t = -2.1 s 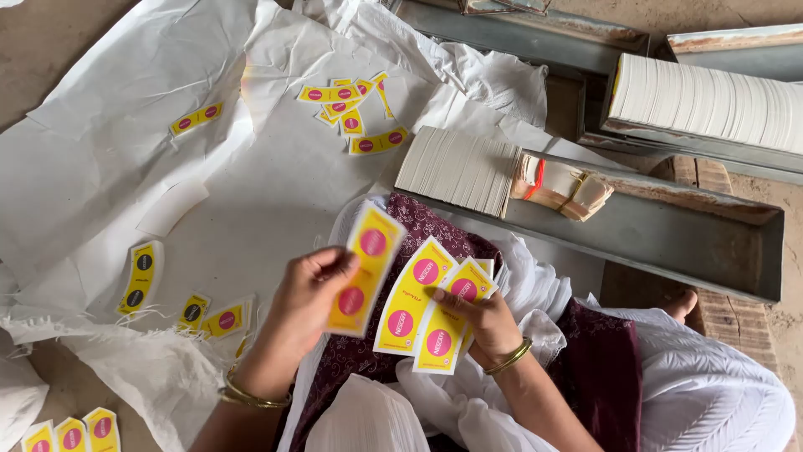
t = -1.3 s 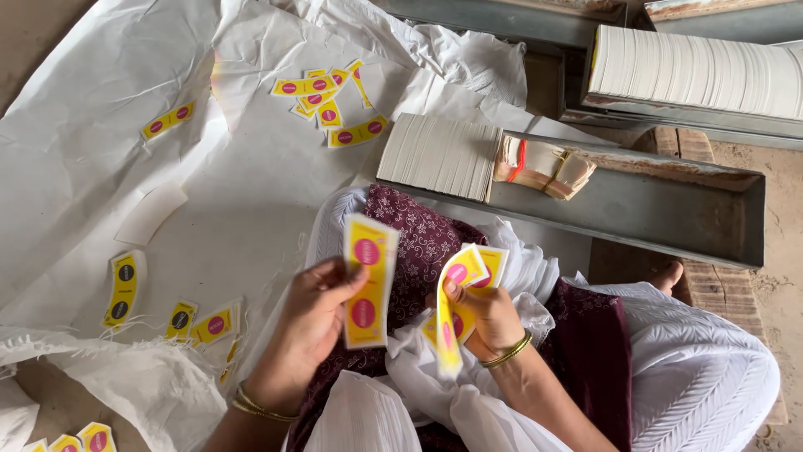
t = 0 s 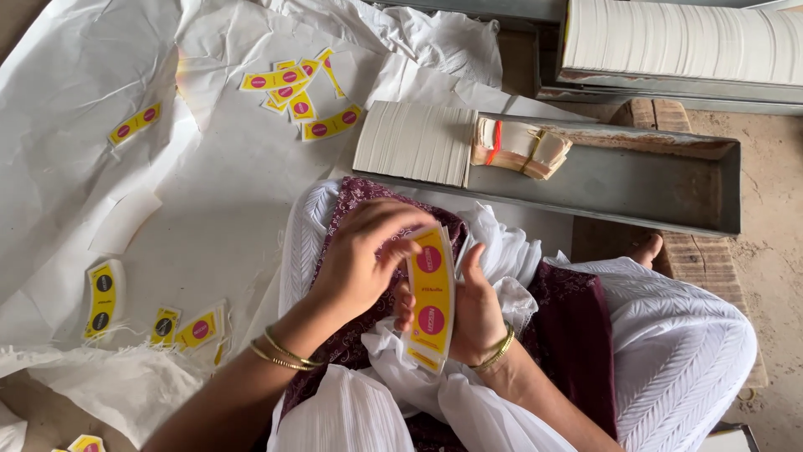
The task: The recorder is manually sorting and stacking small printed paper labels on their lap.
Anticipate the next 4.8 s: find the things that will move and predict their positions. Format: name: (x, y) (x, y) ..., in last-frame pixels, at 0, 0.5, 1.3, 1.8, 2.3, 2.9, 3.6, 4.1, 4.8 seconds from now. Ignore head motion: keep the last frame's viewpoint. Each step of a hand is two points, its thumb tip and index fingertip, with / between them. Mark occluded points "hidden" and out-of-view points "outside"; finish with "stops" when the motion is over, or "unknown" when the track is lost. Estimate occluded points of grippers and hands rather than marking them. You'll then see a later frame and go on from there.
stack of yellow and pink labels: (430, 296) (420, 315) (436, 235) (434, 241) (436, 240) (446, 237) (433, 238) (431, 230) (440, 236)
yellow and pink label: (333, 124) (333, 124) (338, 122) (340, 127) (330, 124) (445, 242) hidden hidden hidden
small bunch of yellow and pink labels: (344, 74) (344, 74) (344, 74) (344, 74) (344, 74) (344, 74) (344, 74) (343, 63) (385, 206)
left hand: (417, 240)/(424, 216) (416, 274)/(429, 248) (326, 118)/(327, 115) (333, 139)/(320, 102) (321, 132)/(308, 110) (423, 243)/(417, 233) (357, 86)/(358, 88) (362, 73)/(356, 22) (341, 167)/(364, 155)
right hand: (485, 244)/(408, 269) (399, 319)/(396, 309) (432, 215)/(421, 208) (425, 223)/(418, 214) (430, 220)/(422, 211) (464, 207)/(429, 196) (444, 236)/(413, 198) (431, 234)/(411, 209) (446, 197)/(412, 208)

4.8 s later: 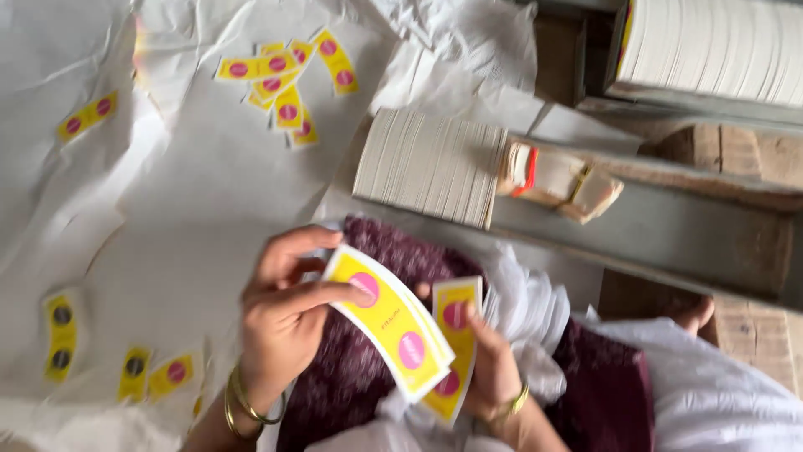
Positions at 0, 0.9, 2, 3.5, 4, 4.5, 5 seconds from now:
stack of yellow and pink labels: (455, 348) (421, 399) outside outside (544, 346) (496, 251) (485, 291)
small bunch of yellow and pink labels: (390, 319) (360, 431) outside hidden hidden hidden hidden
few yellow and pink labels: (291, 113) (291, 113) (291, 113) (291, 113) (291, 113) (303, 80) (327, 181)
left hand: (333, 279)/(365, 280) (390, 418)/(331, 349) (493, 451)/(510, 412) (480, 432)/(493, 393) (391, 265)/(394, 236) (316, 103)/(282, 66) (307, 224)/(309, 214)
right hand: (468, 305)/(421, 294) (400, 383)/(391, 351) outside/(451, 420) outside/(446, 441) (506, 340)/(501, 317) (496, 230)/(489, 223) (466, 272)/(459, 256)

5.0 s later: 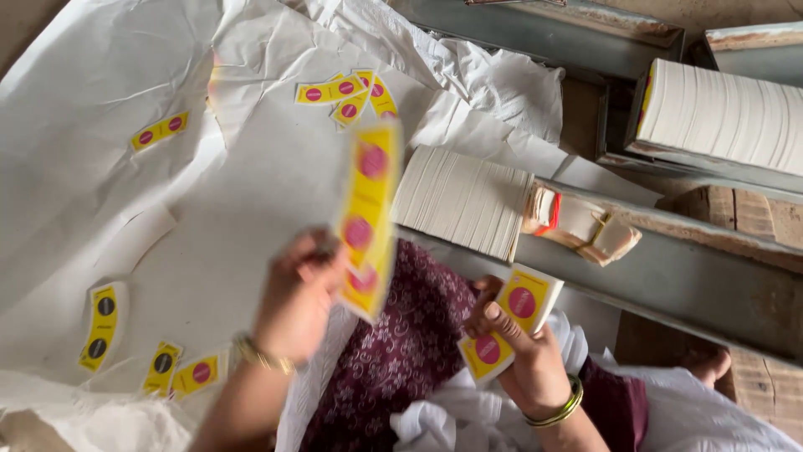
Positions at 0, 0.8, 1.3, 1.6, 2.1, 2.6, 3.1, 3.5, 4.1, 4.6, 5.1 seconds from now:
stack of yellow and pink labels: (508, 325) (481, 402) (484, 429) (477, 445) (496, 438) (543, 399) outside outside outside (527, 317) (530, 308)
few yellow and pink labels: (368, 216) (440, 396) outside outside hidden hidden hidden hidden hidden hidden hidden
yellow and pink label: (330, 90) (330, 90) (330, 90) (330, 90) (330, 90) (330, 90) (330, 90) (330, 90) (330, 90) (319, 106) (321, 113)
left hand: (343, 255)/(345, 245) (412, 431)/(409, 401) (403, 396)/(410, 375) (465, 382)/(485, 380) (495, 370)/(500, 332) (522, 404)/(483, 315) outside outside/(529, 415) outside/(547, 444) (332, 124)/(337, 111) (328, 132)/(305, 102)
right hand: (491, 307)/(483, 291) (459, 389)/(446, 371) (476, 412)/(442, 388) (530, 394)/(458, 385) (477, 429)/(474, 423) (528, 396)/(523, 339) outside/(506, 443) outside outside/(484, 437) (530, 305)/(511, 276) (531, 291)/(516, 271)

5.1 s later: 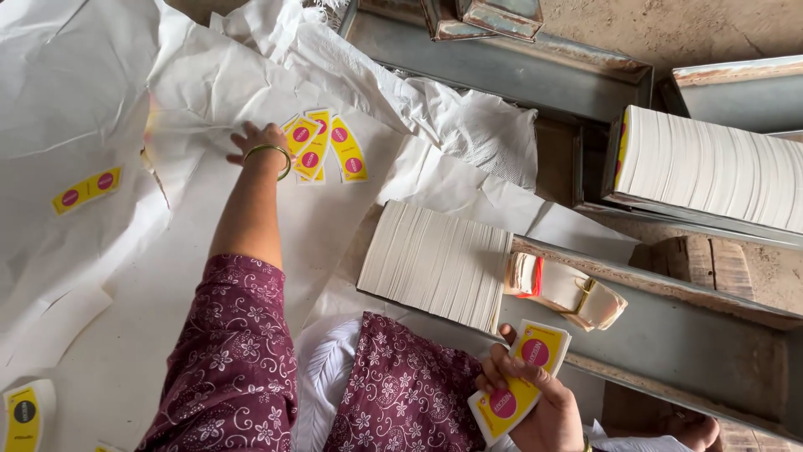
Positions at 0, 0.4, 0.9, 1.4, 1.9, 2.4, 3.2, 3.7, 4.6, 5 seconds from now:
stack of yellow and pink labels: (521, 379) (528, 378) (523, 397) (532, 402) (540, 388) (519, 412) (520, 387) (529, 393) (520, 415) (519, 400)
yellow and pink label: (289, 142) (287, 138) (542, 422) hidden hidden hidden hidden hidden hidden hidden
yellow and pink label: (314, 143) (314, 143) (314, 143) (337, 143) (338, 129) (534, 436) hidden hidden hidden hidden
yellow and pink label: (348, 149) (348, 149) (348, 149) (348, 149) (348, 149) (348, 149) (352, 156) (388, 174) (525, 419) hidden
left hand: (297, 160)/(271, 127) (293, 168)/(265, 147) (515, 406)/(512, 343) (352, 172)/(340, 159) (336, 143)/(328, 139) (511, 432)/(502, 370) (354, 152)/(349, 111) (375, 138)/(370, 126) (341, 171)/(341, 164) (329, 149)/(306, 110)
right hand: (523, 364)/(504, 333) (531, 363)/(510, 333) (562, 386)/(502, 345) (525, 390)/(512, 357) (534, 375)/(522, 349) (531, 384)/(494, 356) (519, 384)/(492, 355) (535, 374)/(502, 352) (518, 392)/(485, 366) (517, 381)/(488, 358)

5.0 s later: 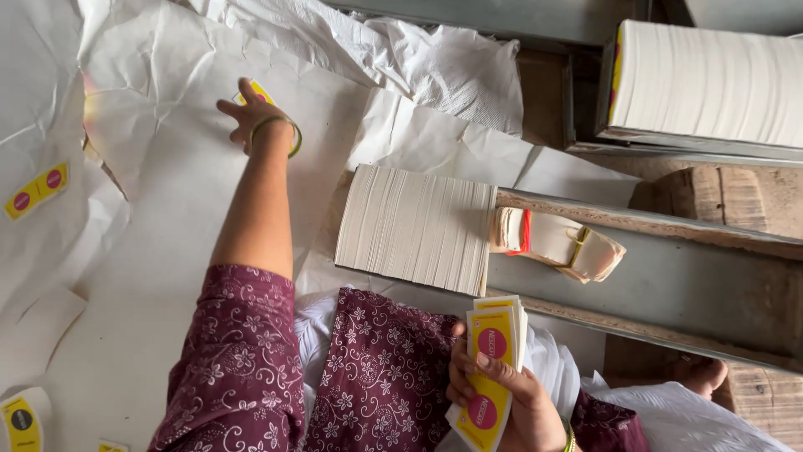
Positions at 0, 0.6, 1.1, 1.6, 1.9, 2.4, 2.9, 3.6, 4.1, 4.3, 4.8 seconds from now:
stack of yellow and pink labels: (489, 375) (495, 378) (494, 400) outside outside outside outside outside outside outside outside
yellow and pink label: (261, 107) (262, 111) (434, 372) outside hidden hidden hidden hidden hidden hidden hidden
left hand: (278, 123)/(243, 82) (283, 136)/(229, 97) (434, 386)/(367, 282) outside outside outside/(161, 438) outside/(160, 447) outside outside outside outside
right hand: (484, 359)/(457, 333) (483, 370)/(458, 336) (525, 354)/(457, 333) outside outside outside outside outside outside outside outside

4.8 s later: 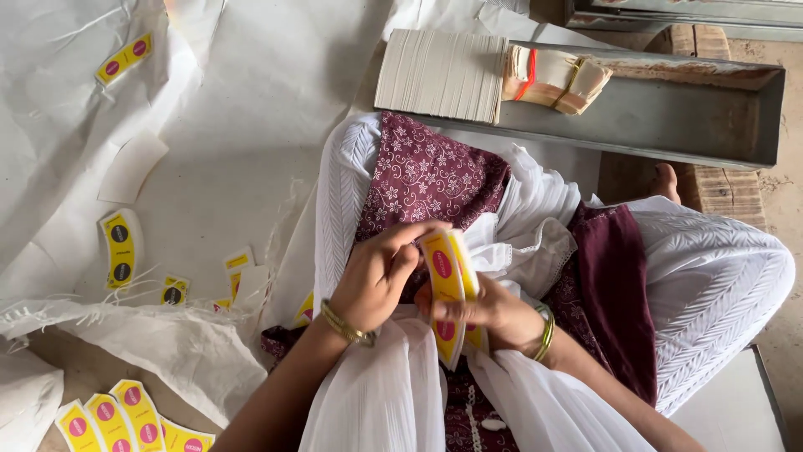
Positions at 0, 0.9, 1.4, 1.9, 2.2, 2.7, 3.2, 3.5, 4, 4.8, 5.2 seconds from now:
stack of yellow and pink labels: (454, 295) (459, 275) (464, 276) (466, 268) (464, 237) (465, 243) (463, 269) (475, 279) (477, 276) (478, 277) (530, 282)
few yellow and pink labels: (237, 276) (236, 302) (226, 287) (179, 231) (283, 284) (462, 237) hidden hidden hidden hidden hidden
bunch of yellow and pink labels: (305, 309) (305, 309) (305, 309) (305, 309) (305, 309) (305, 309) (305, 309) (305, 309) (305, 309) (321, 302) (341, 286)
left hand: (419, 247)/(438, 226) (256, 346)/(249, 334) (244, 294)/(241, 243) (169, 217)/(158, 208) (261, 205)/(260, 198) (463, 178)/(460, 163) (471, 225)/(474, 189) (408, 220)/(405, 186) (324, 318)/(301, 292) (331, 302)/(325, 298) (353, 306)/(345, 293)
right hand: (441, 310)/(425, 283) (438, 279)/(428, 255) (443, 279)/(434, 255) (447, 271)/(439, 250) (448, 226)/(429, 215) (463, 227)/(440, 230) (449, 282)/(439, 259) (455, 289)/(440, 265) (455, 277)/(445, 253) (458, 278)/(446, 252) (514, 284)/(502, 256)

